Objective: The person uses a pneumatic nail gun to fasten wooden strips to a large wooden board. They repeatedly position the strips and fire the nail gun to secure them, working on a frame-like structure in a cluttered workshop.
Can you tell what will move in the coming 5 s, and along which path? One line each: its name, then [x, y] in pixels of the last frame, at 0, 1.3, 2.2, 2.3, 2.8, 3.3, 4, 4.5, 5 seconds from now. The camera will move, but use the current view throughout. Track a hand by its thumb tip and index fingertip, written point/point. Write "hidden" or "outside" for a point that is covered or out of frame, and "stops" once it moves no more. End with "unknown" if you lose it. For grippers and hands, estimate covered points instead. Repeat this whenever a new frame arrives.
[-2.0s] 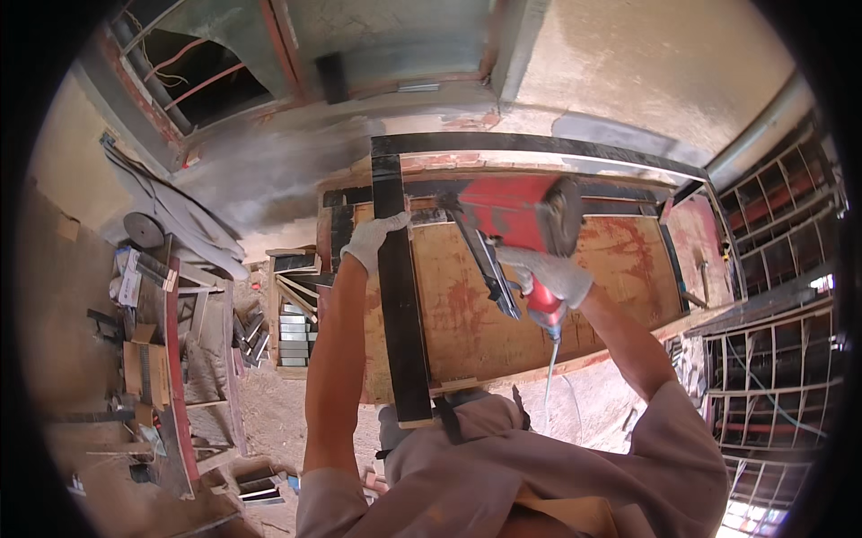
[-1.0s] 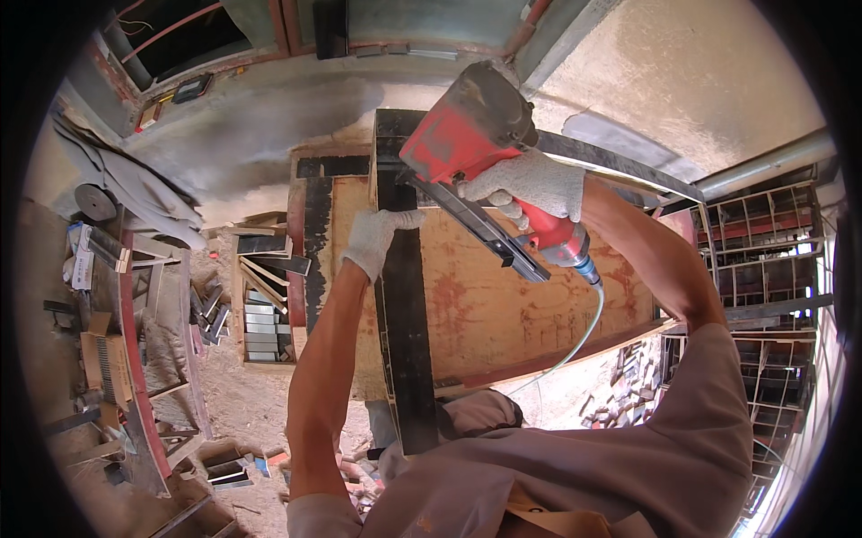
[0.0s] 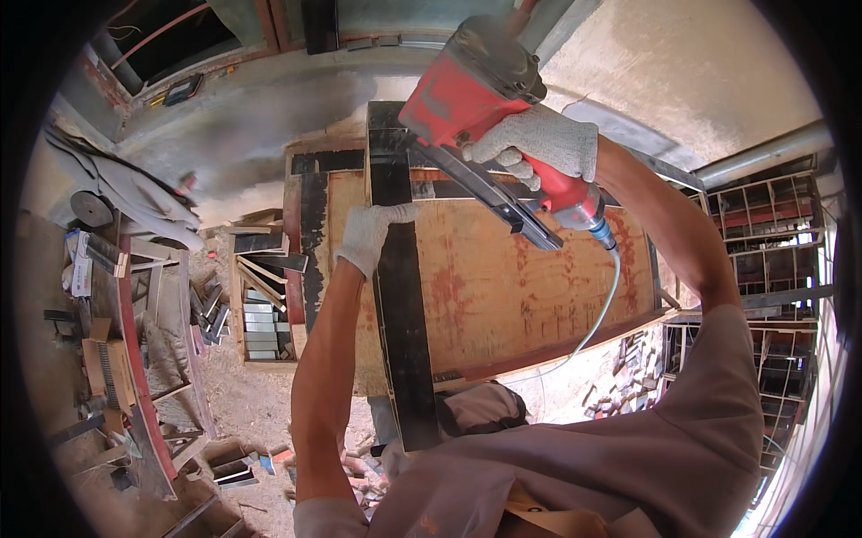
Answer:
red pneumatic nail gun: [477, 114] [544, 506] [693, 368] [696, 325] [687, 276] hidden hidden hidden [683, 273]
black wooden strip with orange tip: hidden hidden hidden hidden hidden hidden [557, 271] [564, 281] [573, 416]
left hand: [402, 213]/[412, 210] [433, 233]/[407, 220] [640, 328]/[636, 324] [642, 326]/[638, 320] [644, 323]/[642, 318] [607, 371]/[605, 368] [580, 386]/[577, 382] [580, 380]/[575, 380] [556, 448]/[553, 440]
right hand: [483, 153]/[500, 155] [530, 504]/[529, 508] [674, 377]/[675, 380] [679, 338]/[679, 338] [683, 278]/[685, 275] [605, 346]/[608, 345] [555, 296]/[562, 289] [571, 302]/[571, 303] [609, 427]/[607, 421]

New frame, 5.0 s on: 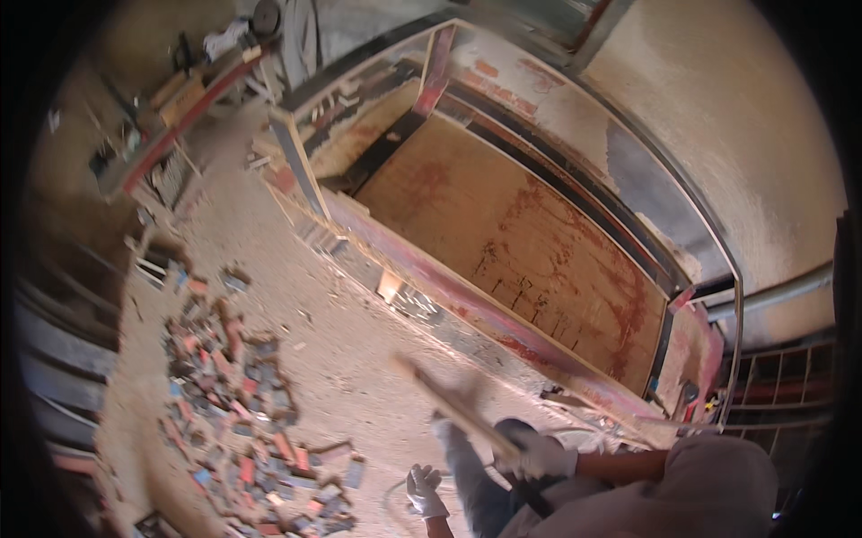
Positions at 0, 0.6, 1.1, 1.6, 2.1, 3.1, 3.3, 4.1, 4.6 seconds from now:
black wooden strip with orange tip: [461, 410] [427, 164] stops
short black wooden strip: hidden hidden hidden hidden [253, 45] [258, 314] [342, 413] [586, 223] hidden
short black wooden strip: hidden hidden hidden hidden [259, 41] [606, 285] stops
left hand: [413, 467]/[418, 463] [249, 405]/[261, 410] [193, 328]/[200, 341] [139, 212]/[146, 221] [146, 176]/[151, 184] [166, 68]/[179, 68] [181, 85]/[197, 88] [113, 43]/[123, 34] [175, 403]/[178, 413]
right hand: [499, 462]/[502, 458] [485, 229]/[481, 234] [423, 288]/[424, 299] [236, 68]/[255, 61] [257, 59]/[263, 52] [223, 327]/[234, 338] [297, 405]/[296, 408] [556, 238]/[564, 237] [292, 267]/[299, 281]

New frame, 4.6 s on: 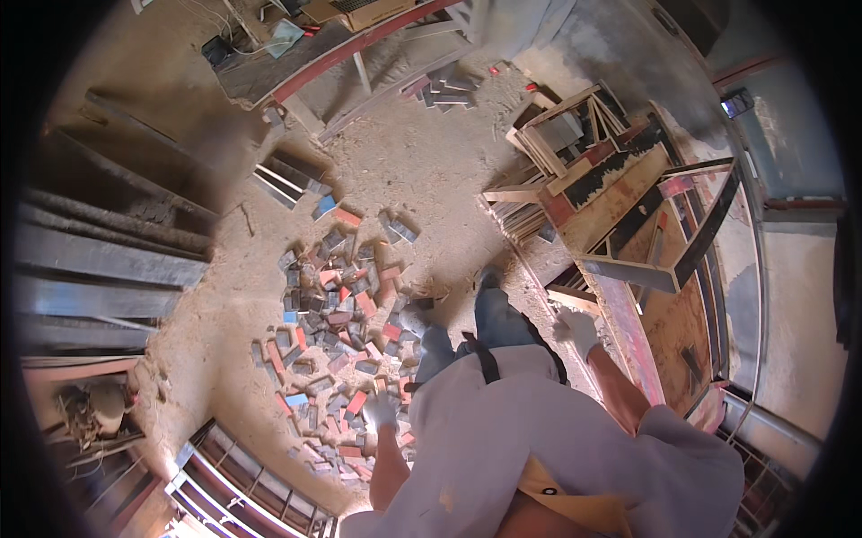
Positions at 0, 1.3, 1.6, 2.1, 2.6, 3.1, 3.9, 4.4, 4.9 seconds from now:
bundle of black wooden strips: [291, 172] [291, 172] [291, 172] [300, 170] [296, 171] [302, 168] [301, 182] [301, 187] [309, 198]
left hand: [383, 391]/[380, 397] [341, 237]/[345, 228] [321, 216]/[323, 210] [295, 204]/[297, 202] [297, 202]/[299, 201] [299, 202]/[301, 200] [304, 205]/[306, 204] [308, 210]/[309, 209] [314, 223]/[335, 227]
right hand: [565, 313]/[559, 320] [369, 194]/[375, 187] [310, 194]/[319, 182] [313, 187]/[317, 176] [307, 184]/[315, 173] [306, 184]/[316, 172] [303, 204]/[315, 192] [307, 200]/[315, 190] [297, 223]/[317, 207]

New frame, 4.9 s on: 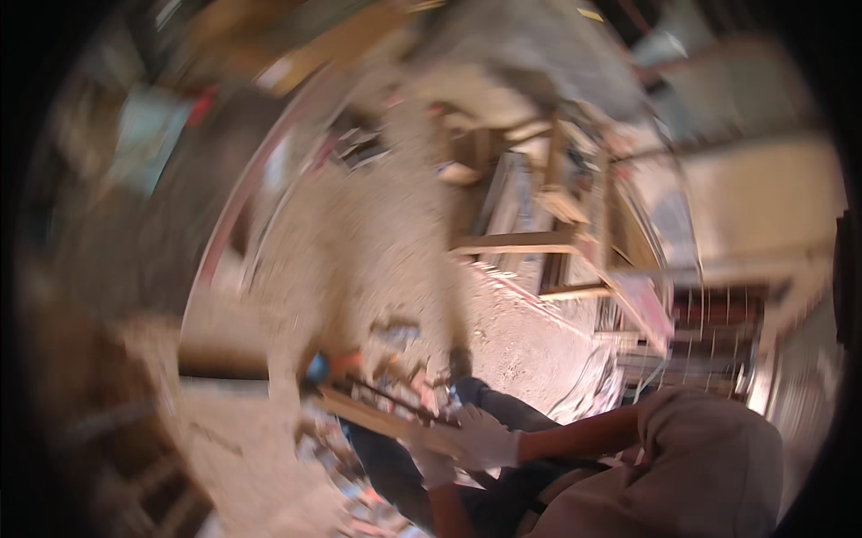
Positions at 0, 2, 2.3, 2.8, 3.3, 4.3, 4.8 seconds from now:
red pneumatic nail gun: hidden [669, 323] [669, 323] [669, 323] [666, 322] [688, 348] [706, 337]
short black wooden strip: hidden [678, 289] [708, 308] [688, 306] [665, 317] [676, 298] [680, 303]
bundle of black wooden strips: [380, 410] [637, 249] stops
left hand: [412, 429]/[423, 410] [677, 314]/[673, 309] [709, 310]/[707, 307] [690, 303]/[690, 300] [664, 329]/[666, 320] [676, 302]/[675, 299] [680, 307]/[681, 304]
right hand: [444, 456]/[434, 419] [656, 382]/[655, 383] [698, 330]/[696, 327] [683, 344]/[681, 343] [661, 329]/[663, 329] [681, 351]/[680, 353] [700, 340]/[699, 344]

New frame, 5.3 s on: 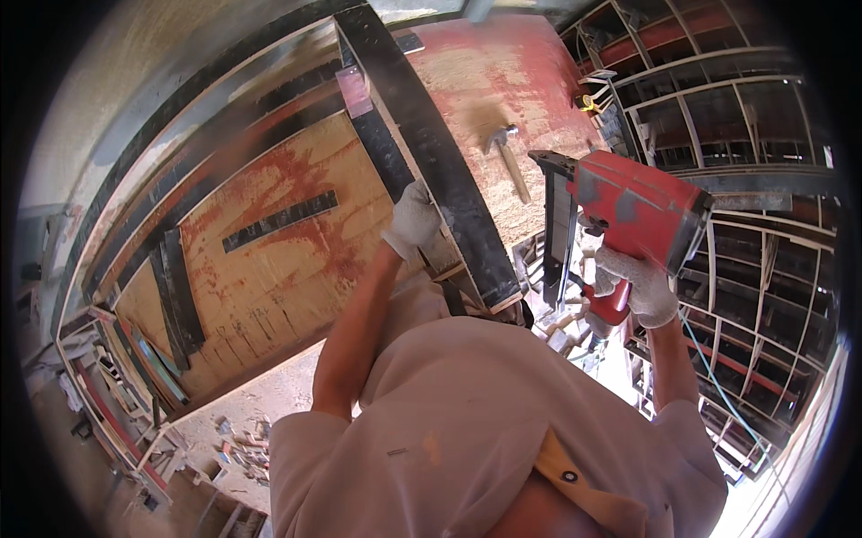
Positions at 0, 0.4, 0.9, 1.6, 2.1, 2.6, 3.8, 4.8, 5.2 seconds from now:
red pneumatic nail gun: [630, 222] [620, 210] [603, 221] [582, 214] [573, 210] [580, 208] [587, 210] [575, 212] [583, 212]
short black wooden strip: [428, 222] [424, 213] [432, 204] [432, 204] [431, 203] [434, 204] [426, 199] stops
short black wooden strip: [280, 221] [280, 221] [280, 221] [280, 221] [280, 221] [280, 221] [279, 219] [351, 93] [377, 102]
left hand: [452, 209]/[461, 191] [451, 220]/[465, 185] [443, 222]/[465, 193] [446, 221]/[467, 195] [441, 220]/[460, 200] [441, 219]/[459, 197] [340, 216]/[313, 201] [368, 97]/[365, 81] [407, 98]/[409, 81]
right hand: [600, 257]/[603, 252] [601, 260]/[598, 241] [595, 273]/[595, 246] [601, 279]/[582, 245] [597, 279]/[578, 249] [601, 284]/[582, 257] [615, 260]/[604, 240] [599, 270]/[592, 255] [603, 269]/[596, 256]

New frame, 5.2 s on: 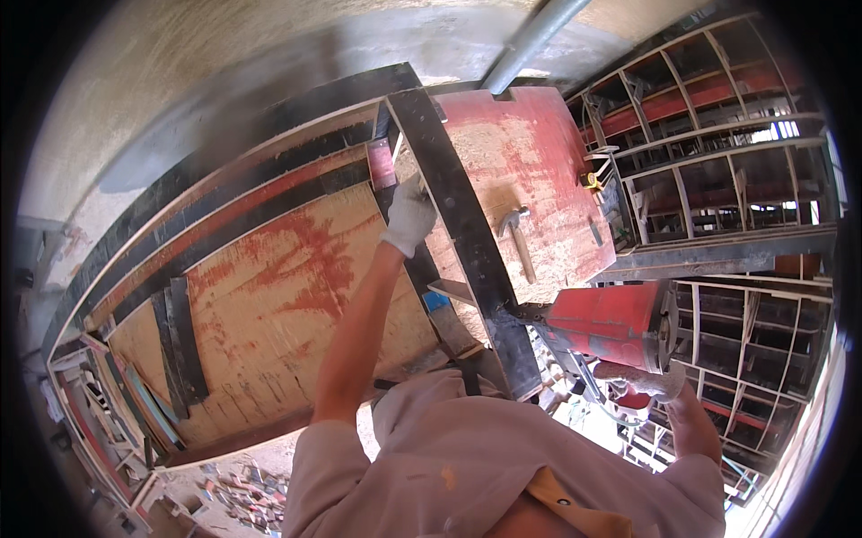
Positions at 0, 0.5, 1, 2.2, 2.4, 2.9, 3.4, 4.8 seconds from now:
red pneumatic nail gun: [606, 330] [628, 326] [639, 240] [564, 150] [562, 144] [564, 151] [546, 139] [538, 151]
short black wooden strip: [415, 191] [400, 202] [388, 199] [401, 193] [401, 193] [402, 192] [405, 201] [405, 201]
left hand: [445, 190]/[449, 174] [456, 181]/[458, 170] [437, 198]/[457, 170] [436, 204]/[457, 178] [436, 203]/[458, 176] [437, 203]/[459, 174] [378, 258]/[366, 240] [233, 239]/[212, 205]
right hand: [613, 367]/[608, 356] [625, 377]/[621, 370] [633, 295]/[631, 287] [570, 206]/[569, 203] [570, 206]/[562, 193] [585, 205]/[563, 208] [564, 182]/[569, 190] [531, 205]/[530, 196]

